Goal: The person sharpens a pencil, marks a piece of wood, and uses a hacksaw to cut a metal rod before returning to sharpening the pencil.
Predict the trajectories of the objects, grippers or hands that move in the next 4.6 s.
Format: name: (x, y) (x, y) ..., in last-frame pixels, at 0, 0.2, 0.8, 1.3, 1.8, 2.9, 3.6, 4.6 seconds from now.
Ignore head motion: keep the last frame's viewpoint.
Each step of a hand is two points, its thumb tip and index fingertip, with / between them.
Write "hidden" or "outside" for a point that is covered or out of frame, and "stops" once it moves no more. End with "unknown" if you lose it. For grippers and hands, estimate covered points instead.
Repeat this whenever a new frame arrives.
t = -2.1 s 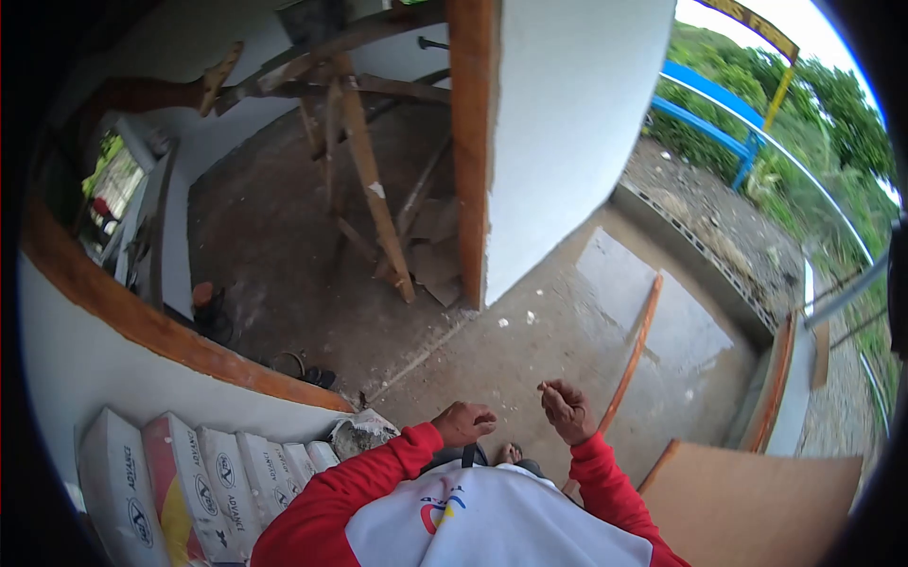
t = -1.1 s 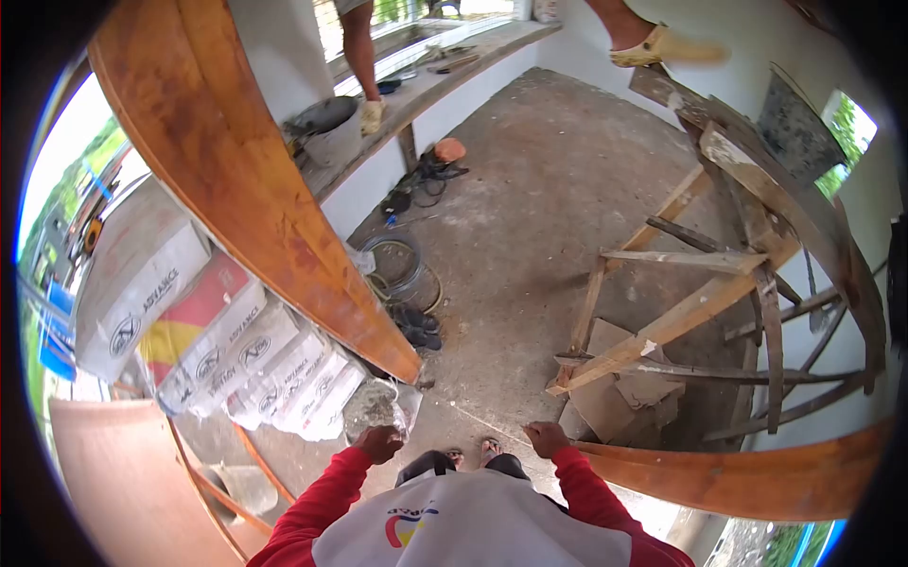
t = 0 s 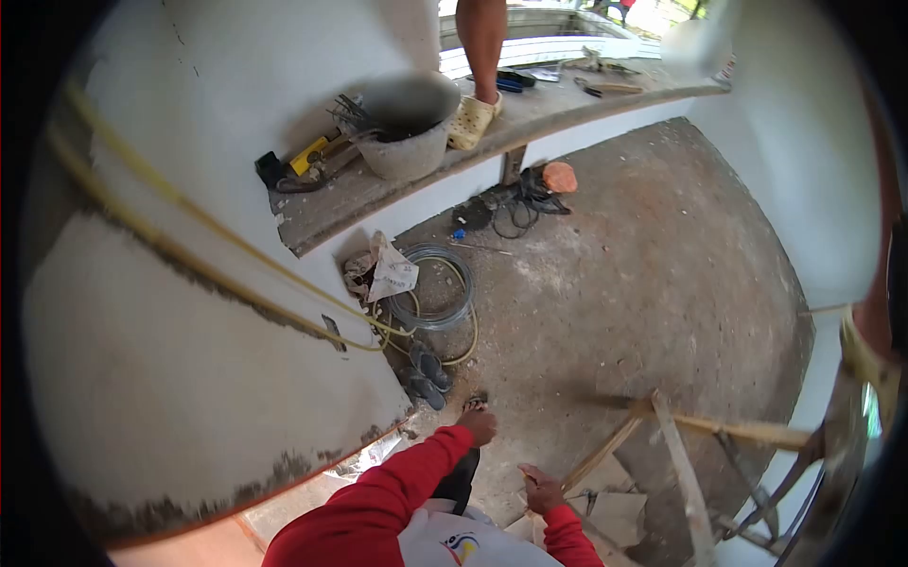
yellow pencil: (526, 473) (585, 420) (632, 337) (680, 295) (716, 239) hidden (665, 169) (686, 152)
left hand: (490, 441)/(488, 435) (521, 384)/(518, 380) (493, 385)/(484, 390) (560, 272)/(559, 280) (606, 156)/(605, 160) (753, 217)/(751, 212) (756, 252)/(755, 253) (722, 225)/(718, 231)
right hand: (530, 476)/(524, 464) (580, 426)/(578, 417) (634, 339)/(626, 332) (681, 296)/(674, 296) (713, 238)/(709, 238) (717, 240)/(717, 246) (673, 170)/(669, 177) (688, 153)/(683, 155)

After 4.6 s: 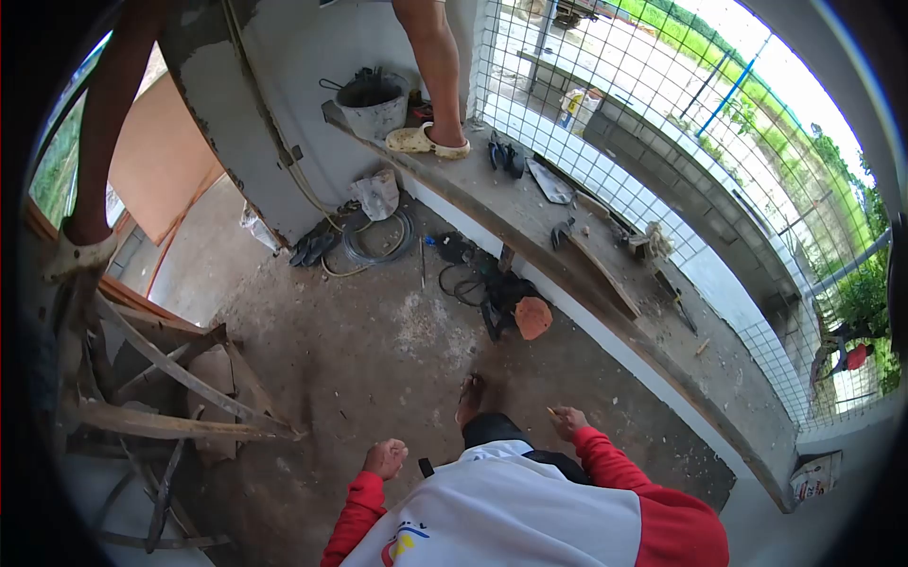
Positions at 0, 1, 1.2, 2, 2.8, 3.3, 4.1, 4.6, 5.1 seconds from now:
yellow pencil: (553, 414) (489, 104) (455, 97) (416, 108) (411, 66) (408, 35) outside (586, 14) (754, 159)
metal-frame hacksaw: hidden hidden hidden (403, 95) (417, 77) (408, 48) (474, 12) (554, 23) (681, 172)
left hand: (405, 452)/(402, 451) (406, 241)/(401, 244) (361, 261)/(355, 267) (367, 247)/(363, 252) (353, 98)/(356, 106) (352, 111)/(358, 116) (363, 127)/(367, 142) (476, 157)/(469, 145) (603, 197)/(598, 207)
right hand: (550, 415)/(550, 412) (482, 105)/(481, 113) (449, 97)/(448, 104) (419, 106)/(420, 107) (421, 65)/(420, 68) (418, 38)/(417, 39) outside (578, 13)/(587, 4) (733, 150)/(746, 147)

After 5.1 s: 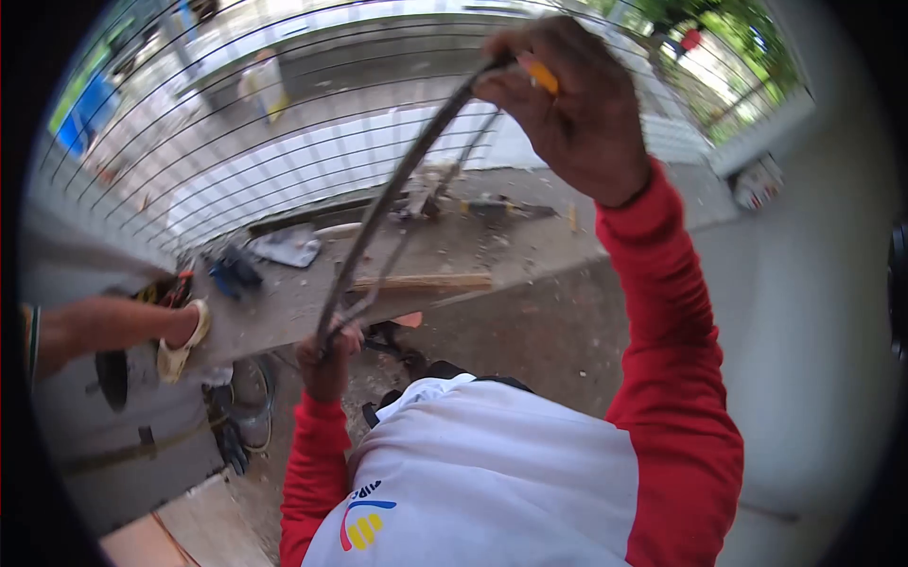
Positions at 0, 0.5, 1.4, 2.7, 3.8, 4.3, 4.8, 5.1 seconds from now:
yellow pencil: (541, 74) (546, 328) hidden hidden hidden hidden hidden hidden
metal-frame hacksaw: (397, 198) (462, 312) (446, 329) (459, 341) (459, 329) (460, 325) (460, 332) (414, 350)
left hand: (341, 333)/(349, 339) (429, 409)/(431, 421) (465, 397)/(458, 409) (469, 400)/(465, 412) (466, 393)/(460, 400) (467, 391)/(461, 399) (464, 392)/(458, 400) (431, 428)/(431, 440)
right hand: (473, 97)/(499, 55) (550, 326)/(545, 322) (452, 282)/(451, 279) (454, 282)/(454, 281) (454, 282)/(454, 282) (448, 282)/(451, 281) (449, 282)/(451, 280) (455, 275)/(455, 273)

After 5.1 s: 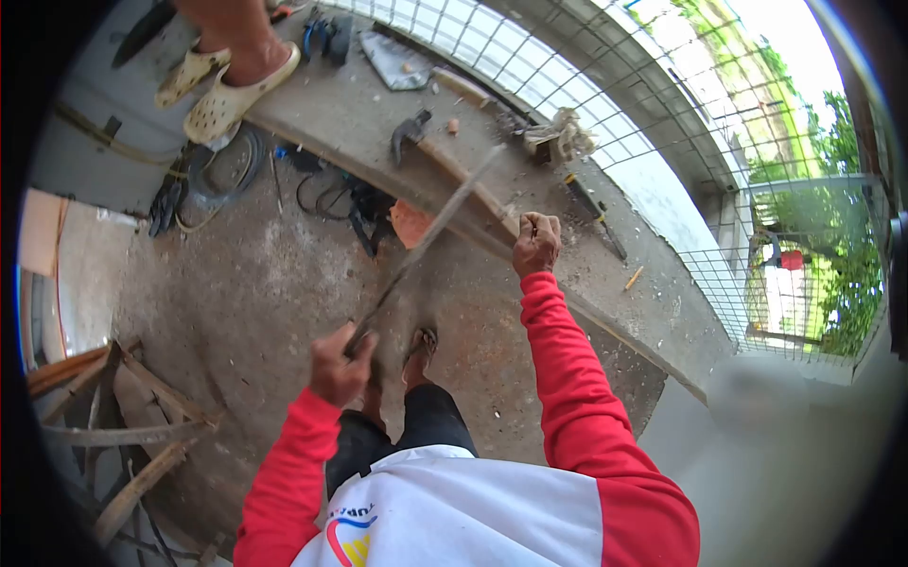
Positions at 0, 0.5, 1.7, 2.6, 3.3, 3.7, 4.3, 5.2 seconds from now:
yellow pencil: hidden (638, 244) (662, 418) (698, 455) (732, 421) (735, 394) (738, 388) (763, 410)
metal-frame hacksaw: (426, 244) (463, 237) (562, 201) stops
white printed sack: hidden hidden (753, 400) (753, 400) (753, 400) (753, 400) (749, 400) (761, 422)
left hand: (374, 335)/(359, 348) (421, 344)/(382, 354) (644, 397)/(659, 382) (702, 450)/(701, 450) (732, 421)/(729, 420) (736, 395)/(732, 394) (738, 391)/(736, 390) (762, 414)/(763, 410)
right hand: (526, 218)/(526, 217) (641, 245)/(634, 235) (670, 424)/(669, 421) (695, 460)/(692, 459) (728, 438)/(727, 436) (773, 402)/(773, 400) (744, 407)/(742, 406) (758, 432)/(756, 431)

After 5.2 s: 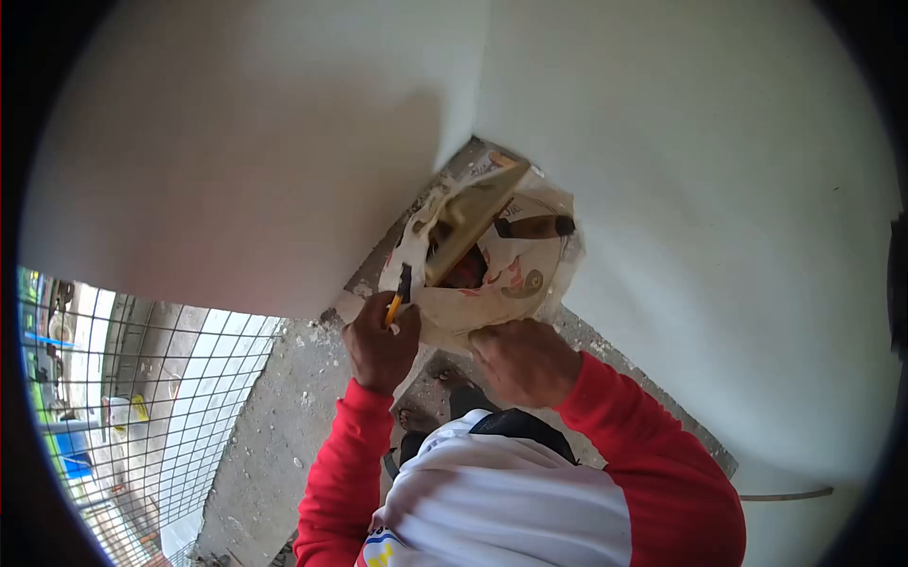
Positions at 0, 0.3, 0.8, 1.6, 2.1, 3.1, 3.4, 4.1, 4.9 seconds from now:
yellow pencil: (393, 309) (380, 320) (321, 329) (381, 485) (323, 474) outside outside (289, 557) (317, 560)
white printed sack: (482, 255) (490, 273) (429, 225) (450, 228) (408, 256) stops
red pencil sharpener: hidden hidden hidden hidden hidden outside (294, 557) (290, 536) (317, 554)
left hand: (412, 308)/(398, 299) (393, 311)/(385, 308) (331, 341)/(330, 329) (383, 485)/(388, 488) (323, 482)/(327, 478) outside outside (294, 565)/(298, 557) outside
right hand: (482, 353)/(482, 344) (492, 302)/(486, 287) (444, 243)/(444, 234) (473, 238)/(475, 234) (430, 162)/(430, 160) outside (310, 559)/(275, 554) (288, 537)/(276, 527) (331, 560)/(309, 554)

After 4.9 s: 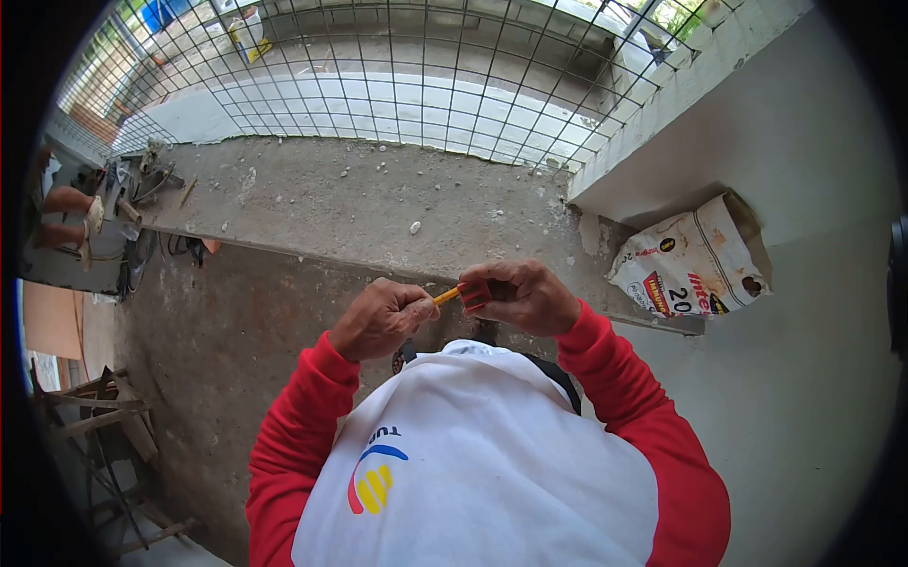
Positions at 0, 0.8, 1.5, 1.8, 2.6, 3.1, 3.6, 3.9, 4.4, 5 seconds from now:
yellow pencil: (444, 296) (445, 307) (454, 328) (463, 281) (471, 302) (464, 305) (463, 300) (458, 277) stops
red pencil sharpener: (475, 293) (470, 303) (488, 320) (491, 276) (501, 291) (492, 292) (496, 283) (491, 263) (488, 269) (513, 260)
left hand: (432, 305)/(429, 319) (431, 314)/(422, 326) (438, 326)/(439, 348) (456, 295)/(447, 293) (460, 310)/(453, 320) (454, 310)/(449, 334) (448, 311)/(448, 329) (445, 289)/(443, 302) (449, 295)/(441, 306) (447, 274)/(456, 293)
right hand: (479, 314)/(463, 284) (476, 322)/(461, 296) (492, 332)/(473, 306) (492, 296)/(477, 278) (501, 304)/(481, 288) (496, 309)/(473, 289) (495, 298)/(474, 279) (491, 284)/(472, 265) (490, 287)/(470, 269) (513, 284)/(484, 257)

